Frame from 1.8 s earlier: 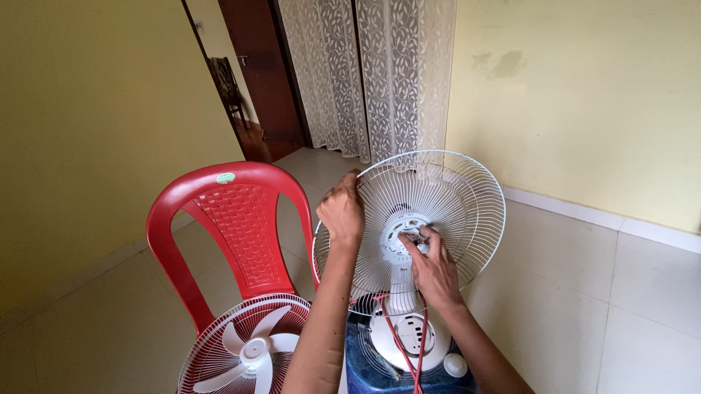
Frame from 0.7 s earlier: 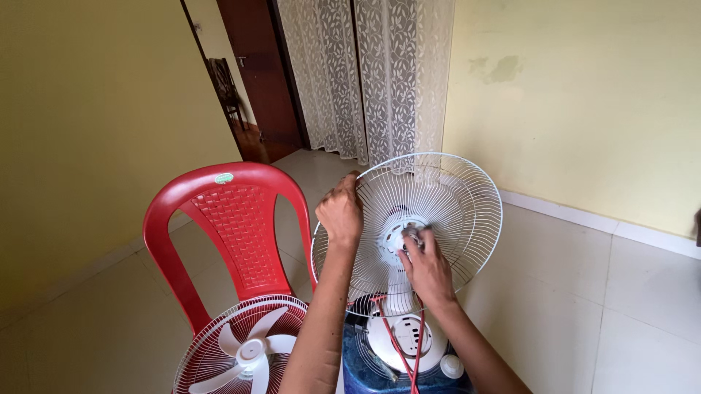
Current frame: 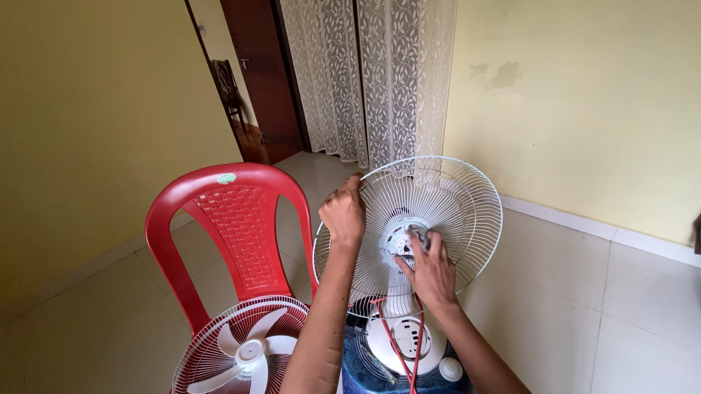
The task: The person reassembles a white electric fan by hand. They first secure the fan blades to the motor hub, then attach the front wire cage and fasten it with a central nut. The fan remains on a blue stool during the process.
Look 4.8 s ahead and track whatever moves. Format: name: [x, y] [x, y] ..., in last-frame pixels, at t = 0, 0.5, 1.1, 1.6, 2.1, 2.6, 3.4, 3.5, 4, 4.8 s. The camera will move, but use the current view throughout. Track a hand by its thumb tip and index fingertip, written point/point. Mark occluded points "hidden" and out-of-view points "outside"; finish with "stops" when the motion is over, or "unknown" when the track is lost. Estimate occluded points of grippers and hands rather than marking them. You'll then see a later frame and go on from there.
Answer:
left hand: [350, 190]/[358, 179] [349, 193]/[357, 179] [350, 192]/[358, 179] [352, 191]/[360, 180] [352, 190]/[361, 179] [353, 189]/[360, 178] [353, 191]/[362, 180] [354, 193]/[362, 180] [378, 259]/[379, 244] [394, 260]/[388, 237]

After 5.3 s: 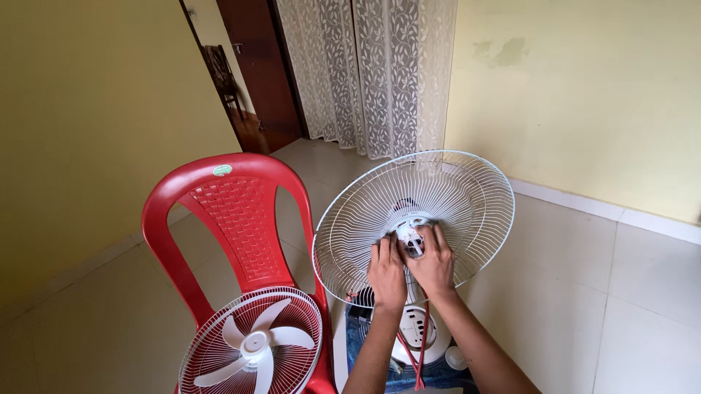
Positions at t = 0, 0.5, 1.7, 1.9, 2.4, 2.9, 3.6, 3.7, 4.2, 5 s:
left hand: [395, 253]/[390, 231] [392, 255]/[389, 233] [394, 252]/[390, 236] [395, 251]/[391, 236] [396, 250]/[393, 233] [393, 249]/[388, 232] [398, 259]/[393, 233] [400, 256]/[392, 232] [399, 257]/[389, 236] [312, 267]/[303, 247]
right hand: [403, 240]/[418, 232] [400, 240]/[420, 231] [399, 238]/[424, 232] [400, 238]/[424, 229] [396, 236]/[422, 227] [396, 233]/[420, 222] [397, 235]/[423, 222] [397, 235]/[423, 219] [402, 245]/[421, 229] [509, 225]/[509, 214]

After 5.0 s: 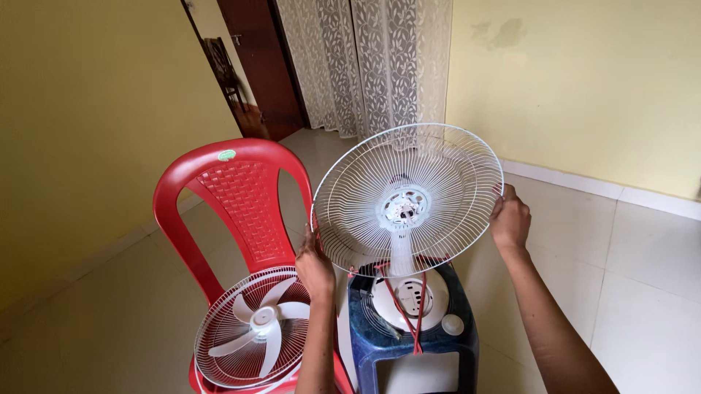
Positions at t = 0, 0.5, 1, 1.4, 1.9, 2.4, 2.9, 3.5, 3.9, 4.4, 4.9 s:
white five-blade fan propeller: [264, 320] [264, 320] [264, 320] [269, 320] [229, 286] [373, 253] [448, 246] [437, 236] [439, 219] [430, 217] [406, 226]
left hand: [314, 241]/[305, 223] [330, 287]/[298, 262] [354, 320]/[334, 298] [288, 353]/[269, 354] [262, 319]/[248, 326] [379, 294]/[358, 276] [317, 205]/[308, 177] [332, 234]/[337, 192] [353, 243]/[352, 192] [351, 243]/[350, 191] [329, 155]/[330, 148]
right hand: [499, 198]/[499, 188] [474, 230]/[501, 206] [420, 276]/[429, 252] [422, 292]/[428, 267] [391, 287]/[391, 263] [367, 282]/[376, 236] [431, 265]/[460, 221] [433, 254]/[458, 224] [438, 239]/[463, 210] [437, 241]/[454, 202] [401, 249]/[403, 213]

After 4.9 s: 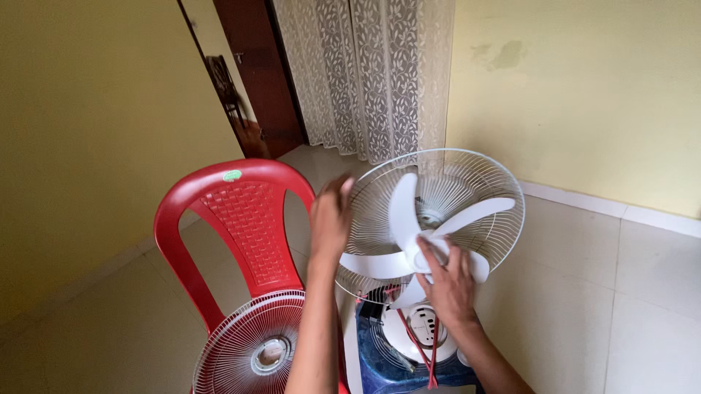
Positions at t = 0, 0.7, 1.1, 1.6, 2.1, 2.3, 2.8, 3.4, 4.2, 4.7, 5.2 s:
white five-blade fan propeller: [425, 254] [432, 247] [433, 246] [431, 247] [433, 246] [431, 250] [430, 247] [432, 247] stops
left hand: [348, 180]/[348, 173] [440, 153]/[429, 157] [446, 154]/[425, 165] [444, 156]/[423, 163] [445, 156]/[425, 168] [443, 157]/[421, 166] [431, 211]/[426, 167] [390, 167]/[387, 160] [433, 230]/[411, 200] [409, 227]/[393, 203] [403, 228]/[377, 197]
right hand: [417, 276]/[420, 238] [421, 270]/[415, 236] [408, 265]/[429, 231] [409, 263]/[452, 239] [408, 258]/[432, 234] [413, 248]/[444, 240] [422, 259]/[434, 233] [421, 265]/[420, 238] [423, 259]/[433, 232] [423, 259]/[436, 229] [423, 258]/[438, 228]

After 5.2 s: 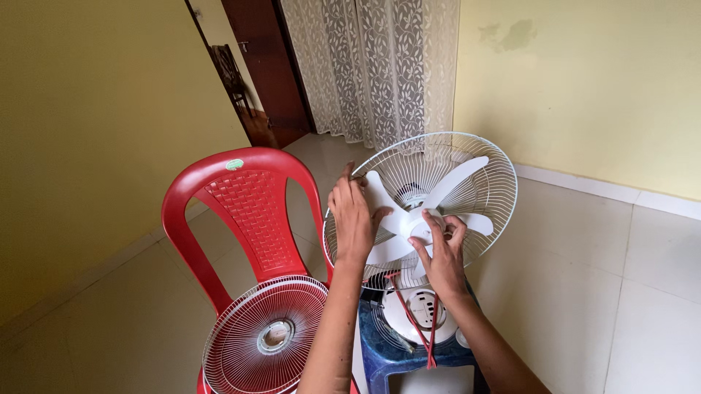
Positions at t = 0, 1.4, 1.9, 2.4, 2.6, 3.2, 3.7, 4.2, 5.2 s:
right hand: [412, 241]/[426, 212] [411, 249]/[428, 213] [417, 243]/[428, 213] [421, 248]/[435, 219] [420, 259]/[430, 252] [418, 268]/[428, 273] [411, 275]/[421, 263] [429, 260]/[426, 253] [443, 246]/[439, 244]

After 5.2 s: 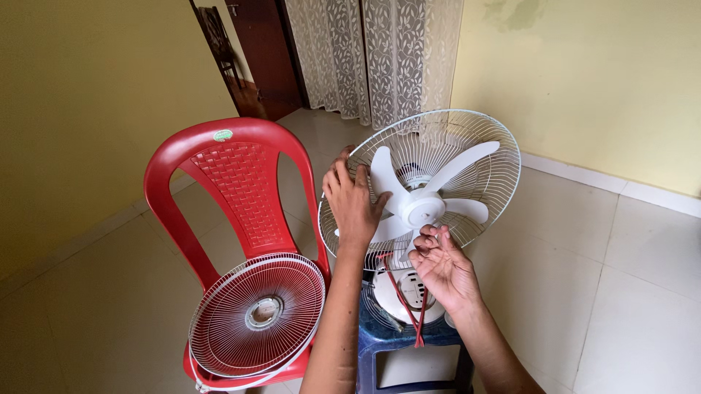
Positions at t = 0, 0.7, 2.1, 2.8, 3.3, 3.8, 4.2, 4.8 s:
white blade cap nut: [449, 320] [449, 320] [449, 320] [452, 316] [442, 232] [433, 225] stops
right hand: [447, 233]/[443, 230] [458, 234]/[444, 228] [407, 236]/[432, 203] [450, 323]/[454, 313] [435, 243]/[442, 226] [427, 237]/[439, 221] [424, 235]/[434, 220] [423, 234]/[429, 220]

